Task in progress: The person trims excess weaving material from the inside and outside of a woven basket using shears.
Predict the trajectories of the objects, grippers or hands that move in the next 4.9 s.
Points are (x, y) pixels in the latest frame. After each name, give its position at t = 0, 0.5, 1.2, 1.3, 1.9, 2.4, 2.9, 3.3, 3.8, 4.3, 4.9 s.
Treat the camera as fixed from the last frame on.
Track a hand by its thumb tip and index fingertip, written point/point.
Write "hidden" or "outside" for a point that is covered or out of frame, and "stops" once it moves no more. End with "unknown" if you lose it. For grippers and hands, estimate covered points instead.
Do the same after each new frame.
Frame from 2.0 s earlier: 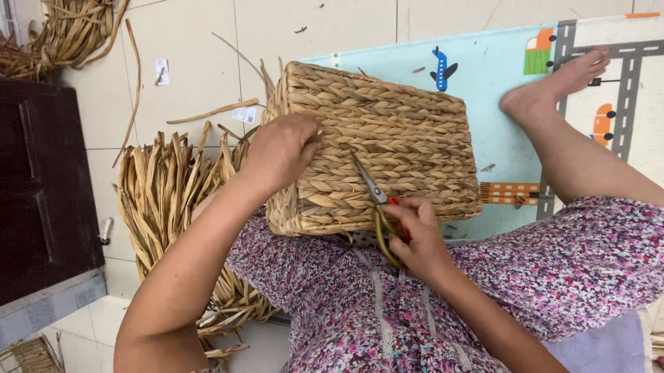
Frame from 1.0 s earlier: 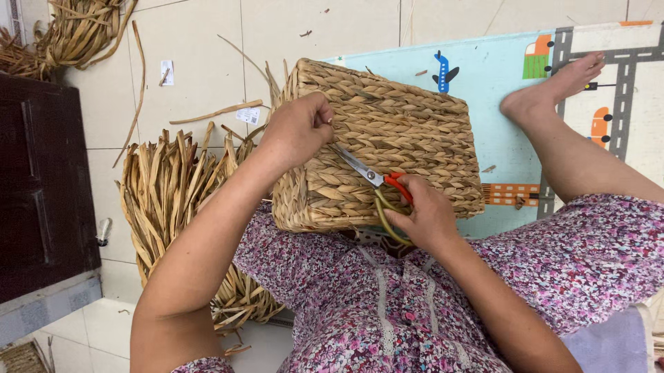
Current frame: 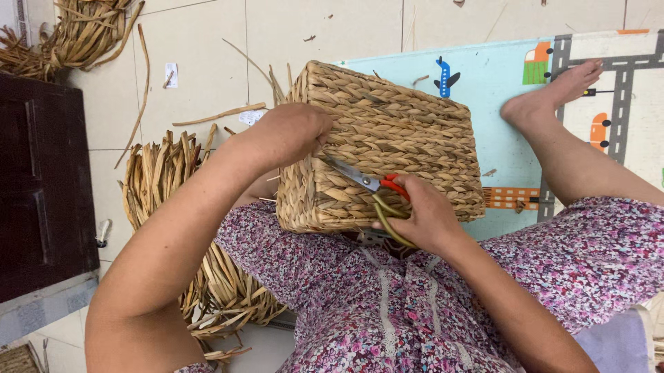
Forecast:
woven rectangular basket: (379, 149) (379, 149) (366, 164) (364, 164) (364, 158) (364, 157) (362, 160) (362, 159) (364, 161) (363, 161) (369, 157)
shears with red and olive handles: (377, 186) (380, 180) (412, 121) (411, 118) (460, 154) (448, 175) (431, 164) (426, 157) (427, 159) (425, 153) (507, 195)
left hand: (312, 139)/(315, 139) (326, 122)/(326, 117) (357, 78)/(361, 77) (359, 81)/(363, 73) (397, 101)/(408, 93) (399, 116)/(405, 110) (395, 110)/(404, 107) (399, 108)/(405, 106) (403, 108)/(407, 109) (400, 112)/(403, 112) (407, 97)/(423, 87)
right hand: (373, 228)/(396, 184) (388, 209)/(403, 180) (415, 148)/(434, 138) (413, 143)/(432, 130) (444, 175)/(463, 170) (440, 214)/(466, 192) (432, 205)/(453, 188) (428, 196)/(447, 181) (428, 200)/(447, 171) (426, 187)/(444, 170) (488, 217)/(487, 211)

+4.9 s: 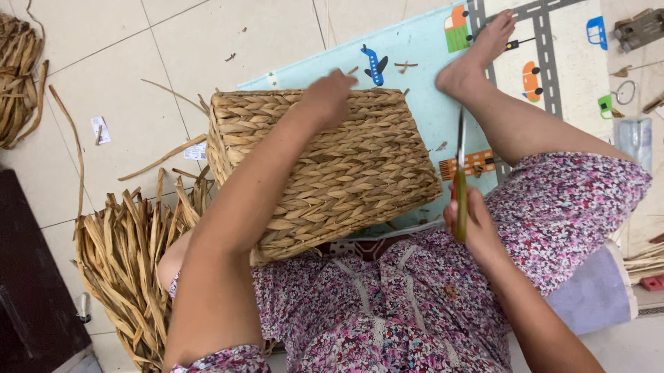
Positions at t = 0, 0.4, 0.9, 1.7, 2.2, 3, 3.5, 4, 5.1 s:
woven rectangular basket: (322, 170) (321, 166) (321, 166) (321, 168) (310, 167) (305, 164) (305, 169) (303, 166) (308, 164)
shears with red and olive handles: (460, 174) (410, 221) (390, 214) (406, 211) (428, 199) (404, 169) (400, 169) (440, 187) (435, 180)
left hand: (341, 103)/(354, 88) (373, 161)/(369, 163) (389, 137)/(383, 142) (383, 97)/(379, 104) (396, 133)/(401, 130) (385, 115)/(389, 109) (385, 118)/(390, 115) (398, 150)/(407, 143) (404, 134)/(412, 127)
right hand: (446, 201)/(447, 193) (418, 273)/(429, 235) (396, 265)/(408, 217) (416, 255)/(426, 219) (428, 244)/(451, 209) (408, 209)/(423, 181) (408, 206)/(418, 183) (441, 236)/(465, 199) (443, 216)/(454, 196)

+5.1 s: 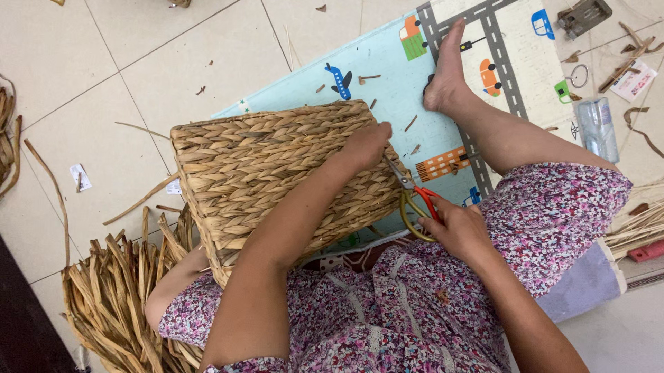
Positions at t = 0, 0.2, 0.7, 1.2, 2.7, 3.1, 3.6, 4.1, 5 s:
woven rectangular basket: (287, 186) (288, 187) (286, 185) (286, 186) (303, 178) (304, 176) (287, 191) (283, 179) (278, 187)
shears with red and olive handles: (410, 188) (429, 190) (415, 200) (410, 199) (388, 231) (384, 228) (402, 231) (379, 252) (370, 256)
left hand: (376, 146)/(383, 138) (389, 161)/(399, 151) (382, 154)/(384, 144) (382, 147)/(381, 143) (346, 198)/(350, 194) (338, 193)/(339, 188) (324, 206)/(332, 198) (321, 249)/(326, 245) (325, 277)/(330, 281)
right hand: (422, 221)/(430, 200) (439, 231)/(454, 206) (427, 248)/(443, 208) (423, 245)/(433, 207) (410, 280)/(415, 233) (409, 272)/(411, 233) (433, 284)/(430, 233) (433, 280)/(404, 245) (417, 263)/(395, 249)

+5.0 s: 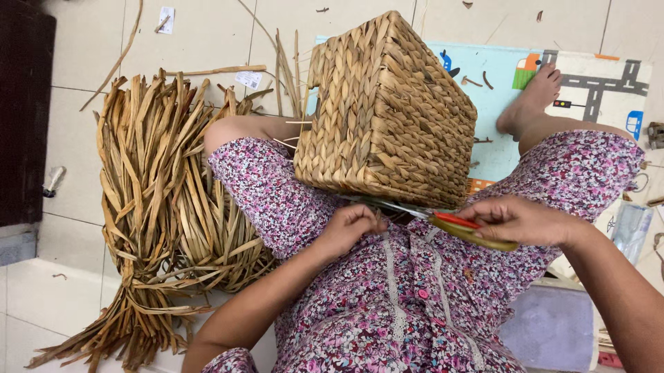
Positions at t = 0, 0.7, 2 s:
woven rectangular basket: (382, 116) (473, 89) (416, 90)
shears with red and olive handles: (427, 216) (603, 228) hidden
left hand: (372, 215)/(373, 221) (412, 63)/(415, 69) (405, 157)/(408, 157)
right hand: (475, 237)/(451, 221) (617, 215)/(596, 229) (634, 176)/(627, 177)

